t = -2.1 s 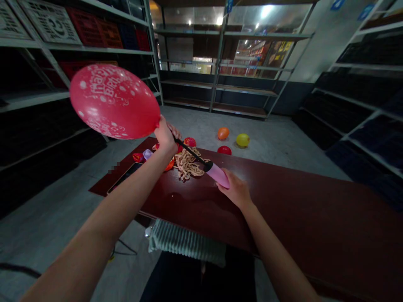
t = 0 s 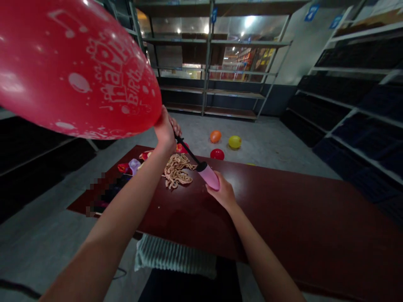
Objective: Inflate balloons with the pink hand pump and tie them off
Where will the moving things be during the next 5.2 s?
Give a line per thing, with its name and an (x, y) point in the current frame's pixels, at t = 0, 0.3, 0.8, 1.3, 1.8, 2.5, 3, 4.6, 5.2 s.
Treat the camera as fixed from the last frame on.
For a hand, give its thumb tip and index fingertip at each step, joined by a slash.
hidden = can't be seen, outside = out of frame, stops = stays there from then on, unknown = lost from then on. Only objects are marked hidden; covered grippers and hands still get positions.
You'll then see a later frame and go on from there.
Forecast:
pink-red Happy Birthday balloon: (76, 71) (189, 90) (138, 91) (65, 92) (136, 70) (139, 121) (82, 120) (80, 137) (99, 59)
pink hand pump: (208, 175) (215, 172) (207, 175) (204, 180) (211, 174) (205, 174) (198, 178) (201, 180) (208, 175)
left hand: (163, 106)/(169, 122) (206, 124)/(206, 140) unknown

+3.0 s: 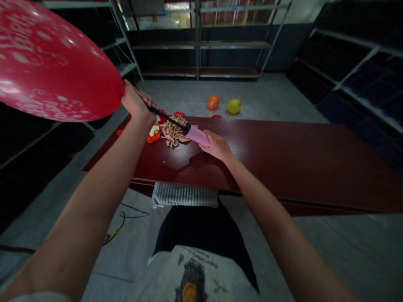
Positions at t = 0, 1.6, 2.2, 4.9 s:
pink-red Happy Birthday balloon: (55, 65) (63, 90) outside (77, 81)
pink hand pump: (197, 135) (199, 135) (207, 128) (201, 133)
left hand: (126, 80)/(135, 94) (141, 98)/(146, 111) (156, 41)/(166, 71) (152, 98)/(157, 106)
right hand: (201, 145)/(201, 132) (205, 143)/(205, 136) (206, 139)/(210, 134) (204, 140)/(208, 133)

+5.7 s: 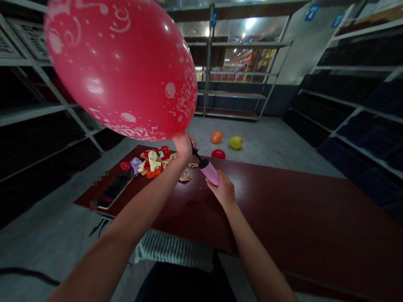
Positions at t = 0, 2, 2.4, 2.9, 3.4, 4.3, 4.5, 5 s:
pink-red Happy Birthday balloon: (123, 69) (216, 136) (216, 137) (226, 143) (227, 142) (218, 141) (212, 142) (212, 142)
pink hand pump: (210, 172) (206, 194) stops
short beige string: hidden hidden hidden hidden hidden (204, 159) (205, 163) (209, 166)
right hand: (208, 179)/(213, 173) (210, 170)/(204, 167) (211, 170)/(206, 170) (213, 165)/(211, 165) (212, 166)/(210, 166) (209, 169)/(206, 168) (206, 171)/(203, 171) (209, 171)/(210, 169)

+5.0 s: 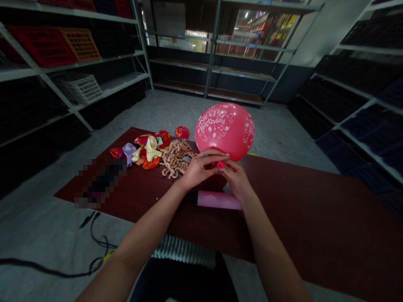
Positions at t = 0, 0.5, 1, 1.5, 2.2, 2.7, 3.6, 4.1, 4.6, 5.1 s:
pink-red Happy Birthday balloon: (225, 132) (215, 134) (214, 135) (217, 134) (227, 133) (245, 131) (220, 128) (228, 135) (235, 129) (236, 137)
short beige string: (220, 162) (220, 162) (223, 165) (223, 162) (225, 158) (214, 158) (230, 163) (220, 167) (224, 168) (214, 157)
left hand: (224, 169)/(230, 159) (219, 164)/(226, 163) (216, 168)/(227, 165) (221, 164)/(224, 164) (220, 157)/(219, 158) (212, 152)/(212, 154) (226, 167)/(232, 169) (219, 164)/(219, 168) (221, 165)/(219, 165) (217, 153)/(214, 158)
right hand: (218, 167)/(219, 163) (218, 164)/(216, 162) (225, 162)/(216, 167) (221, 161)/(214, 166) (234, 155)/(219, 148) (208, 169)/(206, 166) (233, 157)/(236, 168) (220, 165)/(222, 175) (227, 159)/(224, 175) (218, 167)/(218, 166)

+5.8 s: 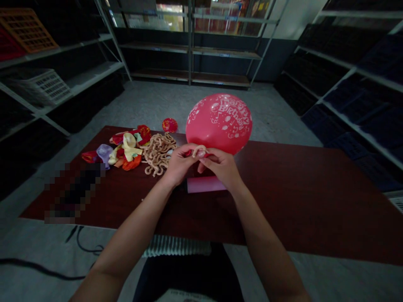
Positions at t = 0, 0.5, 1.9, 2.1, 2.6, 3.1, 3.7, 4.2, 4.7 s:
pink-red Happy Birthday balloon: (219, 125) (211, 125) (202, 120) (197, 120) (198, 120) (206, 121) stops
short beige string: (199, 151) (192, 150) (207, 146) (205, 145) (205, 151) (202, 152) (205, 150) stops
right hand: (197, 158)/(197, 157) (196, 156)/(197, 156) (210, 153)/(206, 151) (209, 153)/(206, 151) (208, 154)/(203, 152) (206, 154)/(200, 153) stops

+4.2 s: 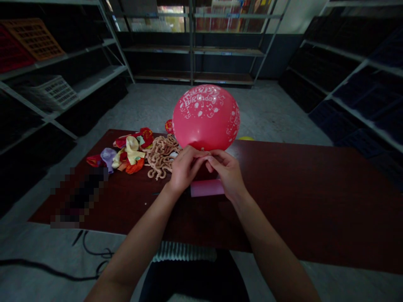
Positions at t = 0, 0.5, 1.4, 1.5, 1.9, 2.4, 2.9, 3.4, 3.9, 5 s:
pink-red Happy Birthday balloon: (206, 118) (206, 121) (220, 120) (220, 122) (224, 123) (227, 123) (223, 122) (224, 116) (192, 85) (184, 41)
short beige string: (207, 154) (209, 152) (197, 154) (196, 155) (196, 153) (197, 154) (188, 153) (189, 151) (202, 134) hidden
left hand: (207, 157)/(207, 158) (209, 157)/(208, 150) (193, 146)/(190, 152) (192, 145)/(189, 152) (191, 144)/(190, 149) (194, 143)/(199, 149) (177, 136)/(182, 144) (180, 135)/(184, 147) (204, 132)/(208, 138) (143, 151)/(141, 147)
right hand: (206, 156)/(205, 157) (208, 155)/(207, 154) (202, 160)/(198, 162) (201, 160)/(198, 163) (202, 160)/(198, 162) (200, 161)/(198, 163) (198, 163)/(195, 167) (202, 160)/(198, 162) (209, 157)/(203, 144) (203, 171)/(200, 172)

